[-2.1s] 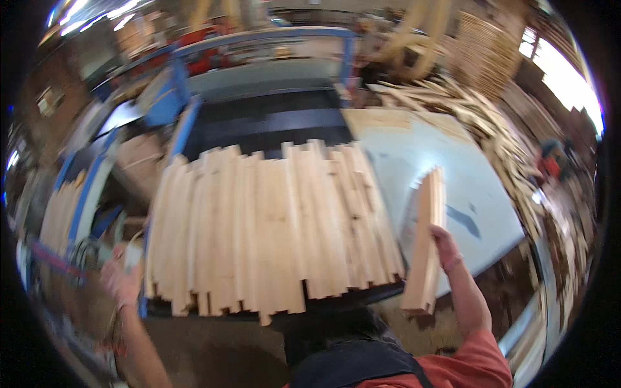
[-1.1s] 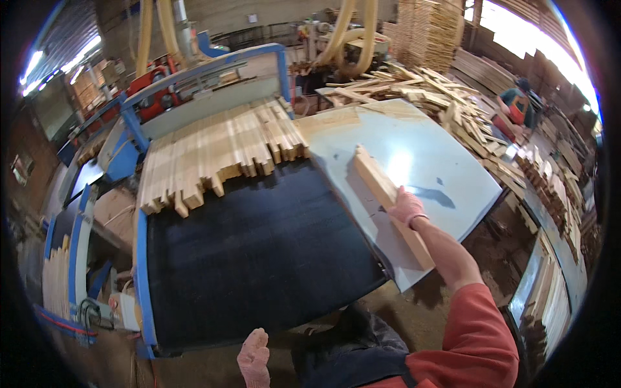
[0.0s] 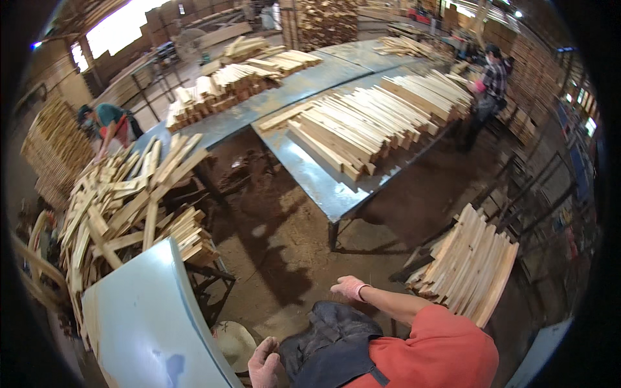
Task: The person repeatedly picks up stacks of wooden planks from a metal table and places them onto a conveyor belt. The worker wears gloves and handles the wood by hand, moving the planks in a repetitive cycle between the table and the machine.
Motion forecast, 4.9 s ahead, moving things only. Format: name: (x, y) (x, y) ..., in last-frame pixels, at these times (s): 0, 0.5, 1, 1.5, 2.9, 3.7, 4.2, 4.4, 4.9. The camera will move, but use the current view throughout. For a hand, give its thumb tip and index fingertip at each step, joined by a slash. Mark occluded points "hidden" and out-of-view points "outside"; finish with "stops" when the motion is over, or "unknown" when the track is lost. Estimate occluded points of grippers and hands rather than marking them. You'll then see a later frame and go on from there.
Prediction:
large stack of wooden planks: (335, 144) (335, 144) (335, 144) (335, 144) (333, 141) (318, 147) (323, 169) (327, 181) (316, 188)
left hand: (277, 354)/(272, 340) (259, 253)/(261, 248) (324, 169)/(319, 170) (356, 150)/(349, 153) (308, 152)/(312, 159) (288, 149)/(292, 151) (300, 173)/(299, 175) (301, 192)/(303, 198) (291, 201)/(291, 209)
right hand: (332, 292)/(338, 290) (359, 280)/(365, 279) (378, 161)/(393, 160) (385, 141)/(398, 138) (383, 154)/(390, 153) (342, 129)/(345, 131) (358, 165)/(358, 165) (359, 168)/(355, 173) (342, 169)/(338, 177)

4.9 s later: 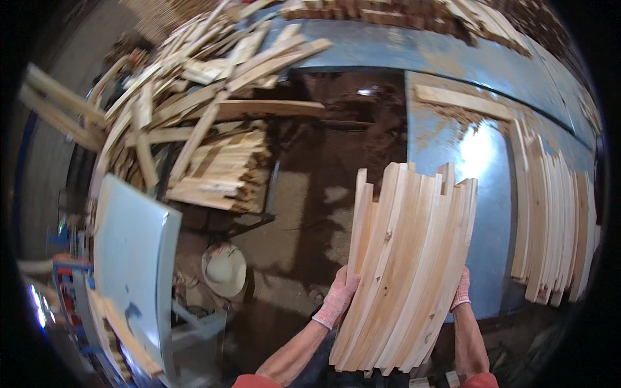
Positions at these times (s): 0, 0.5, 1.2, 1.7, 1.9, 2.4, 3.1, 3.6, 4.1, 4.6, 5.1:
small bundle of wooden planks: (129, 338) (129, 338) (129, 338) (129, 338) (133, 345) (116, 336) hidden hidden hidden hidden hidden
large stack of wooden planks: (408, 267) (252, 262) (140, 299) (130, 304) (131, 302) (119, 317) (111, 297) stops
bunch of loose flat wooden planks: hidden hidden hidden hidden hidden hidden (267, 78) (267, 78) (267, 78) (276, 73) (253, 62)
left hand: (357, 273)/(356, 266) (185, 297)/(195, 282) (126, 323)/(137, 314) (122, 327)/(121, 327) (124, 342)/(120, 339) (123, 345)/(127, 339) (90, 364)/(92, 350) (213, 264)/(228, 258) (280, 154)/(281, 160) (275, 89)/(278, 92) (214, 70)/(223, 73)
right hand: (459, 259)/(447, 260) (307, 223)/(300, 229) (134, 258)/(145, 260) (118, 265)/(125, 265) (119, 268)/(127, 259) (112, 284)/(119, 271) (173, 322)/(179, 312) (325, 270)/(334, 269) (364, 292)/(364, 297) (350, 236)/(348, 239) (338, 165)/(348, 170)

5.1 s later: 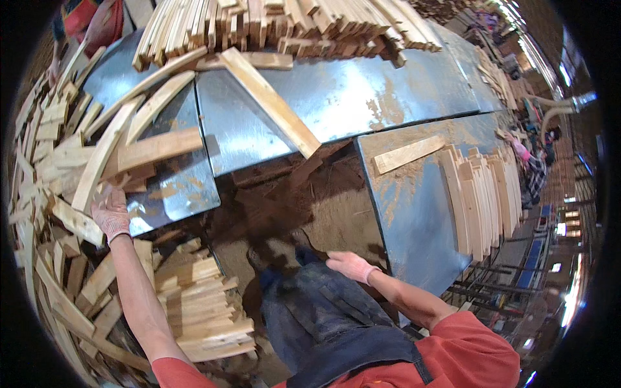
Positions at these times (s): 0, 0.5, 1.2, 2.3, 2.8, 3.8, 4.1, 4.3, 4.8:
single pale wooden plank: (272, 102) (296, 79) hidden hidden (286, 78) stops
bunch of three wooden planks: (296, 179) (296, 179) (279, 190) (283, 206) (337, 178) (318, 324) outside hidden hidden
left hand: (93, 200)/(104, 192) (270, 268)/(275, 268) (267, 202)/(268, 194) (257, 245)/(250, 235) (306, 232)/(288, 211) (236, 237)/(239, 230) (212, 315)/(213, 290) outside/(193, 349) outside
right hand: (328, 265)/(328, 256) (317, 138)/(325, 127) (301, 211)/(300, 212) (307, 190)/(308, 191) (324, 204)/(322, 204) (310, 291)/(274, 257) (300, 345)/(252, 319) (282, 374)/(256, 387) outside

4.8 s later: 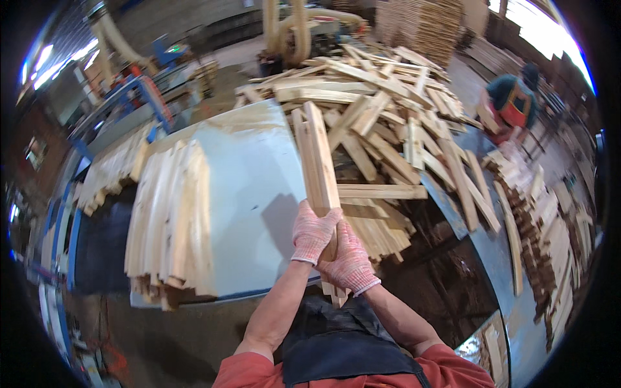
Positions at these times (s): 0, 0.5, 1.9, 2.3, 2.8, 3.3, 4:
large stack of wooden planks: (170, 218) (170, 218) (176, 214) (178, 212) (138, 217) (111, 252) (87, 246)
bunch of three wooden planks: (323, 199) (253, 223) hidden hidden hidden hidden hidden
left hand: (340, 211)/(315, 208) (268, 228)/(246, 223) (132, 252)/(131, 238) (154, 222)/(154, 211) (118, 226)/(118, 203) (90, 260)/(93, 249) (74, 280)/(73, 275)
right hand: (315, 262)/(342, 221) (255, 252)/(267, 224) (186, 196)/(198, 210) (187, 204)/(201, 214) (146, 216)/(156, 218) (105, 254)/(115, 253) (79, 246)/(87, 249)

